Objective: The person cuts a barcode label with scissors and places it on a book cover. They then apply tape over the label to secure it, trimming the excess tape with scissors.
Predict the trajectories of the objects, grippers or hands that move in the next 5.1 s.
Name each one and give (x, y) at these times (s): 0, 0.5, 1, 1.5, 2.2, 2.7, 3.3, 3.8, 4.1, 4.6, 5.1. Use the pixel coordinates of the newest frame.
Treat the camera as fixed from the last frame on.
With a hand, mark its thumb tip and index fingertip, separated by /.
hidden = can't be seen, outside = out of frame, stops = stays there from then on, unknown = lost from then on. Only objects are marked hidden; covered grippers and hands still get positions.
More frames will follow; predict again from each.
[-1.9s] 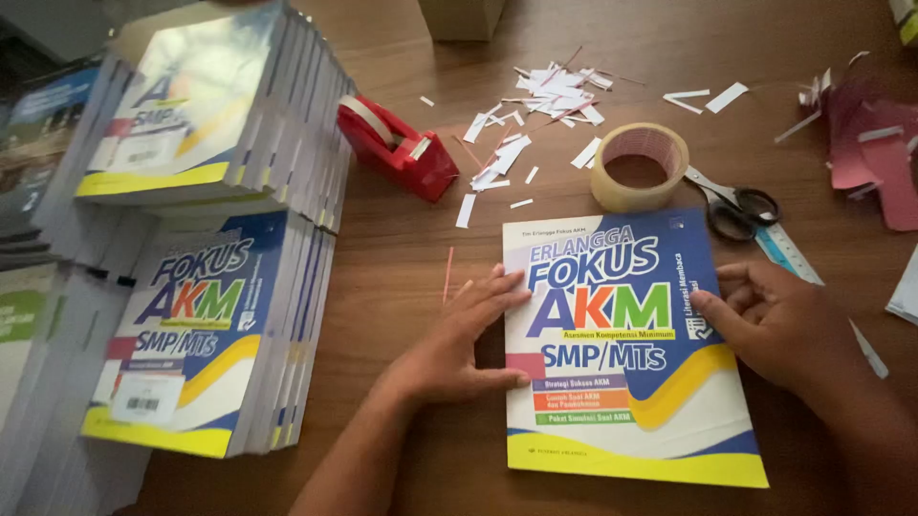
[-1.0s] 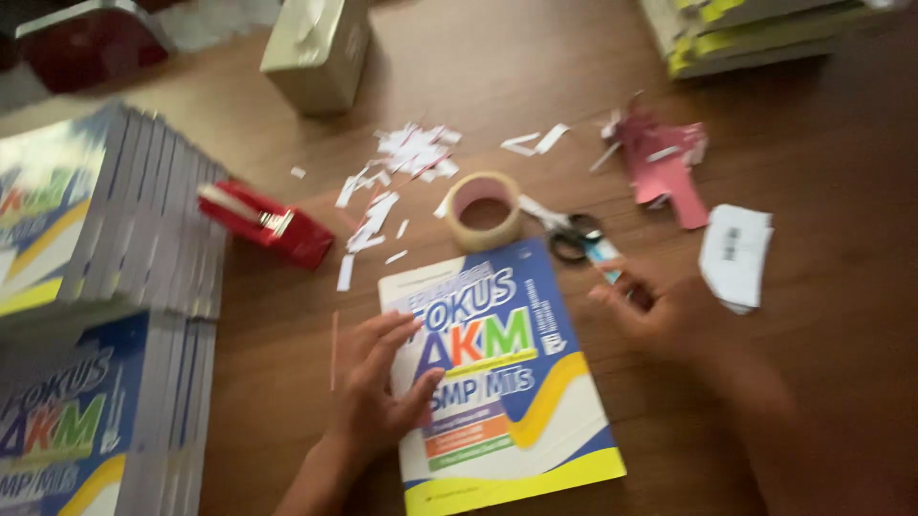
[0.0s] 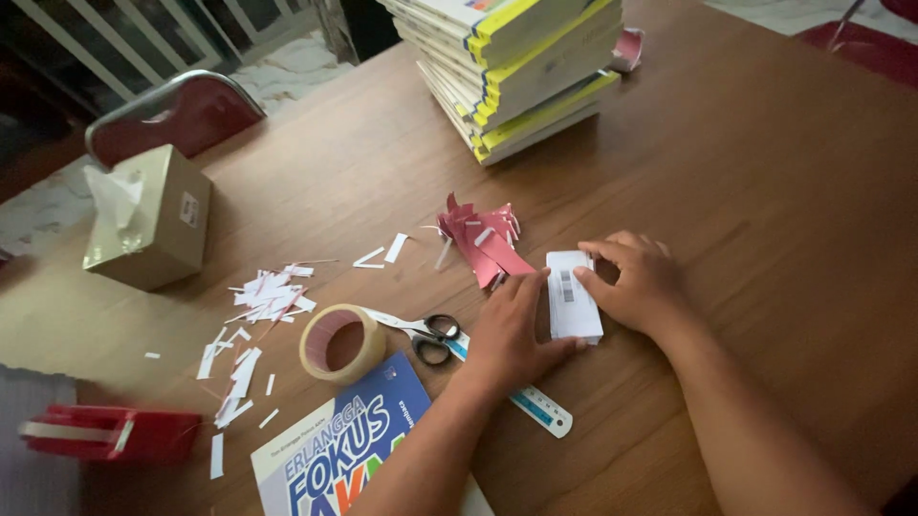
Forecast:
white barcode label: (572, 294) (575, 290) (580, 291) (606, 294) (528, 310) (377, 475) (290, 498) (278, 490) (267, 487) (260, 497) (256, 502)
black-handled scissors: (422, 333) (422, 333) (422, 333) (422, 333) (422, 333) (432, 351) (427, 322) (359, 446) (349, 467) (339, 483) (342, 485)
left hand: (578, 348)/(546, 271) (571, 349)/(551, 283) (566, 342)/(553, 286) (570, 314)/(541, 274) (491, 323)/(460, 283) (385, 481)/(387, 468) (284, 473)/(294, 465) (272, 460)/(278, 457) (267, 461)/(273, 469) (256, 468)/(268, 474) (255, 468)/(259, 484)
right hand: (578, 273)/(580, 251) (587, 272)/(586, 245) (592, 271)/(593, 262) (599, 255)/(595, 240) (559, 313)/(559, 271) (444, 395)/(441, 374) (431, 358)/(422, 334) (332, 471)/(353, 480) (329, 498)/(355, 512) outside outside

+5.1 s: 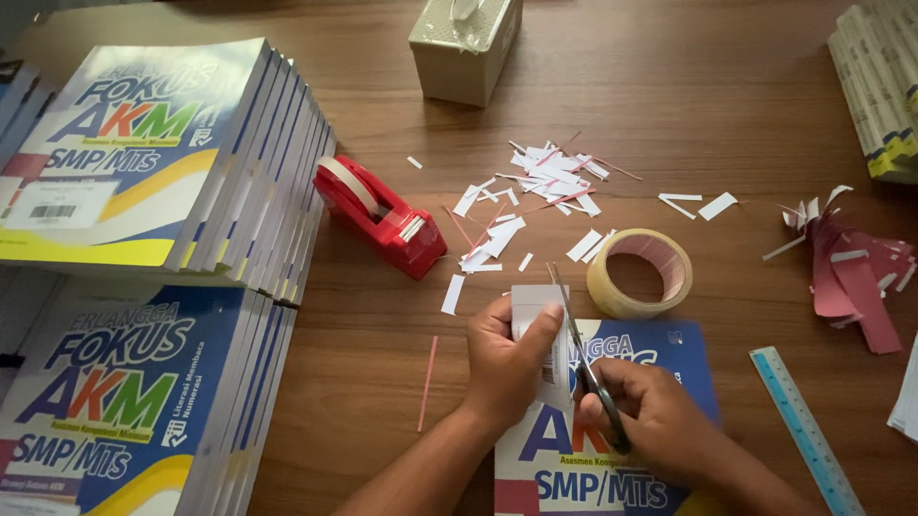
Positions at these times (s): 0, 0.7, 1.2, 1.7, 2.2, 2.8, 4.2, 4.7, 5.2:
white barcode label: (541, 341) (546, 344) (545, 343) (544, 343) (545, 343) (544, 343) (571, 312) (565, 295) (553, 268)
black-handled scissors: (587, 373) (590, 367) (588, 368) (587, 367) (591, 369) (590, 369) (614, 346) (621, 333) (614, 334)
left hand: (551, 311)/(547, 328) (556, 314)/(550, 334) (557, 315)/(550, 337) (554, 314)/(553, 329) (556, 313)/(549, 330) (553, 313)/(549, 329) (583, 346)/(569, 297) (563, 326)/(549, 289) (528, 297)/(520, 281)
right hand: (580, 395)/(587, 418) (583, 390)/(584, 415) (583, 389)/(582, 413) (582, 388)/(584, 413) (584, 388)/(584, 413) (581, 386)/(585, 412) (608, 367)/(606, 386) (620, 356)/(603, 368) (613, 356)/(600, 376)

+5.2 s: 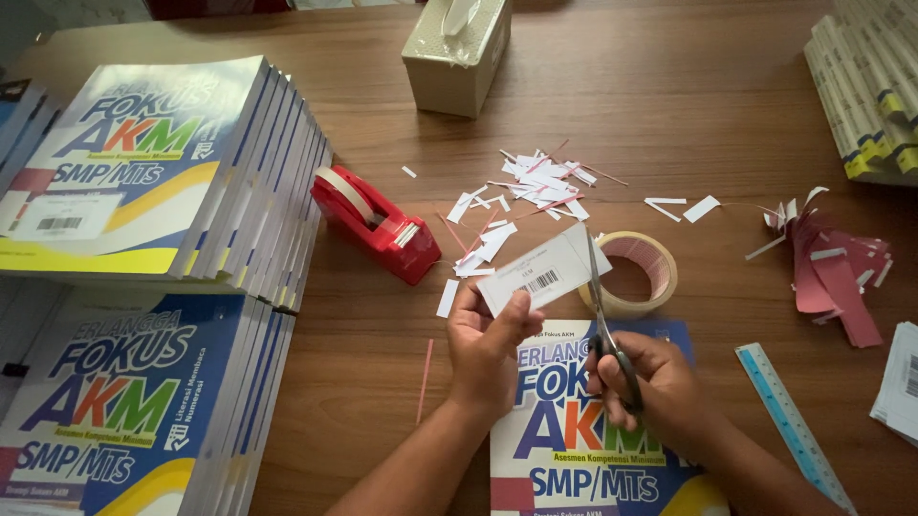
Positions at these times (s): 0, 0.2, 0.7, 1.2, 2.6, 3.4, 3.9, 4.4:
white barcode label: (544, 272) (529, 283) (527, 293) (532, 294) (502, 313) stops
black-handled scissors: (602, 334) (595, 344) (593, 351) (597, 347) (584, 368) stops
left hand: (520, 300)/(513, 285) (534, 322)/(527, 300) (534, 309)/(551, 319) (543, 313)/(558, 315) (526, 308)/(543, 321) stops
right hand: (604, 356)/(593, 377) (595, 366)/(587, 382) (585, 376)/(579, 388) (594, 369)/(585, 383) (576, 388)/(592, 412) stops

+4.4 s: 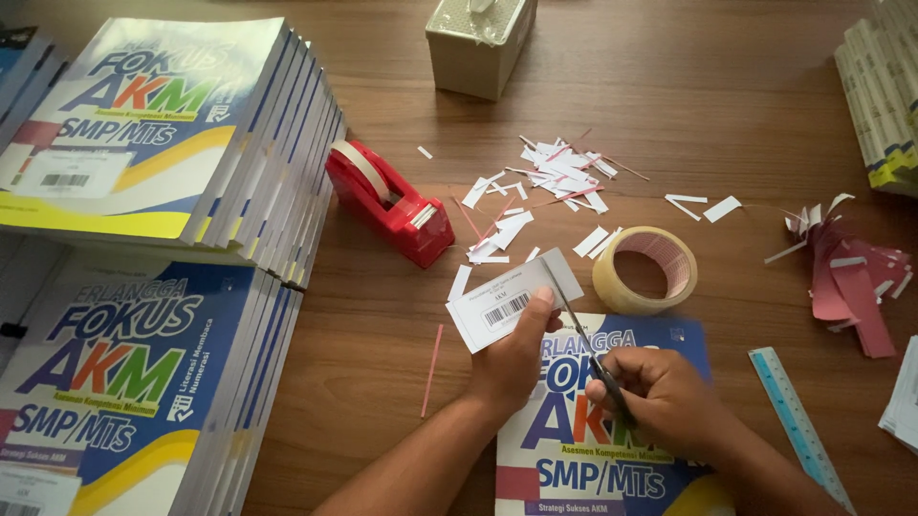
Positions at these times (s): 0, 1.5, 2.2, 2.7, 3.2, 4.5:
white barcode label: (514, 301) (544, 316) stops
left hand: (540, 296)/(554, 306) (580, 315)/(585, 326) (577, 312)/(579, 334) (571, 309)/(578, 327) (570, 309)/(577, 330) (574, 312)/(576, 334)

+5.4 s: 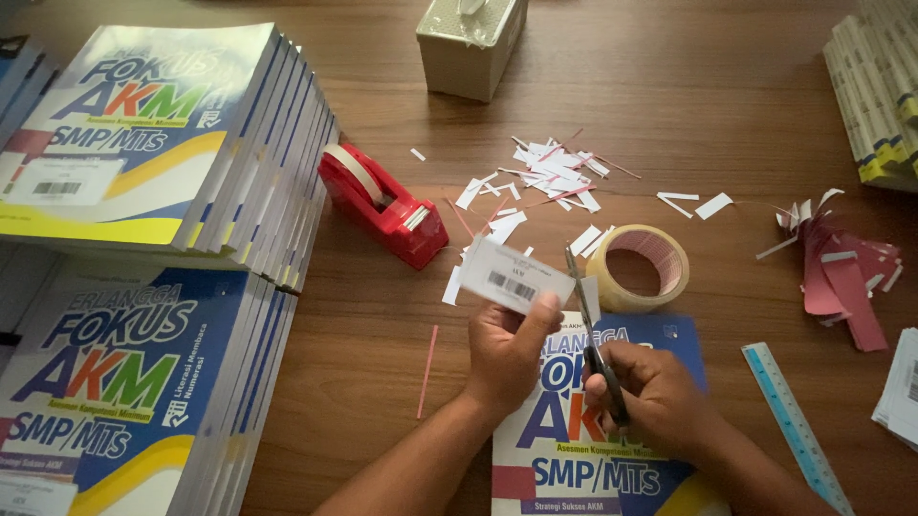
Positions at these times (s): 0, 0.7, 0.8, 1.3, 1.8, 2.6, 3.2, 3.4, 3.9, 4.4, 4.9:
white barcode label: (516, 280) (576, 298) (591, 316) (571, 348) (543, 333) (545, 341) (545, 342) (546, 341) (545, 340) (569, 307) (562, 289)
black-handled scissors: (594, 350) (651, 314) (657, 312) (611, 341) (602, 346) (593, 355) (592, 356) (591, 355) (592, 354) (616, 335) (620, 329)
left hand: (548, 305)/(548, 308) (575, 337)/(584, 325) (582, 353)/(590, 352) (581, 325)/(578, 320) (556, 303)/(552, 309) (559, 306)/(549, 321) (563, 307)/(551, 322) (561, 307)/(552, 322) (558, 306)/(549, 319) (585, 334)/(561, 270) (575, 316)/(555, 279)
right hand: (584, 375)/(590, 394) (610, 350)/(608, 336) (615, 349)/(614, 333) (583, 380)/(594, 371) (592, 378)/(589, 376) (584, 384)/(594, 395) (579, 378)/(590, 396) (582, 383)/(589, 395) (580, 381)/(589, 392) (609, 359)/(610, 376) (619, 353)/(611, 370)

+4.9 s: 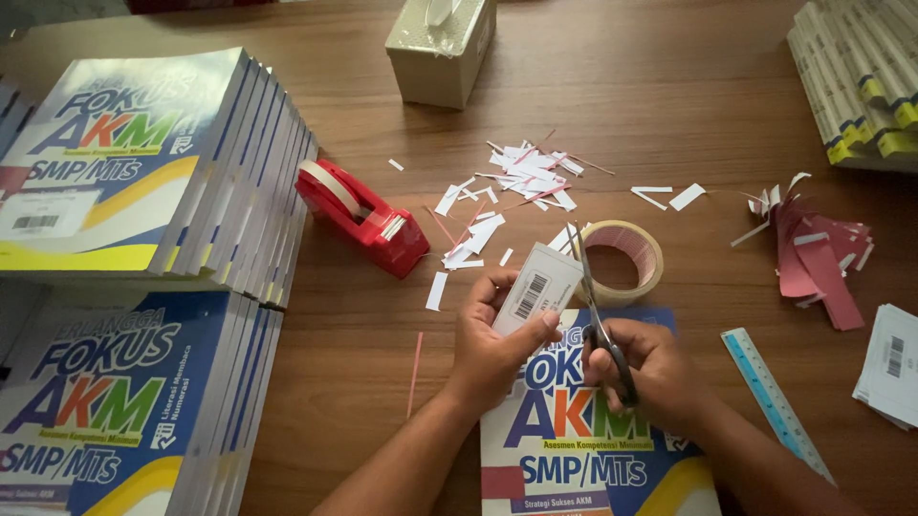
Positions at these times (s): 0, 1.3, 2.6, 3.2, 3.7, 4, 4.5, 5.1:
white barcode label: (538, 294) (506, 302) (496, 294) (495, 295) (492, 294) (491, 296) (499, 310) (514, 318)
black-handled scissors: (598, 330) (581, 341) stops
left hand: (551, 320)/(531, 284) (548, 340)/(529, 278) (526, 297)/(531, 303) (524, 296)/(528, 298) (523, 296)/(528, 301) (521, 298)/(528, 304) (534, 305)/(540, 317) (550, 318)/(544, 337)
right hand: (596, 353)/(593, 371) (573, 368)/(584, 387) (573, 372)/(587, 389) (571, 373)/(588, 387) (567, 375)/(591, 389) (566, 377)/(591, 391) (565, 379)/(583, 389) (568, 370)/(577, 384)

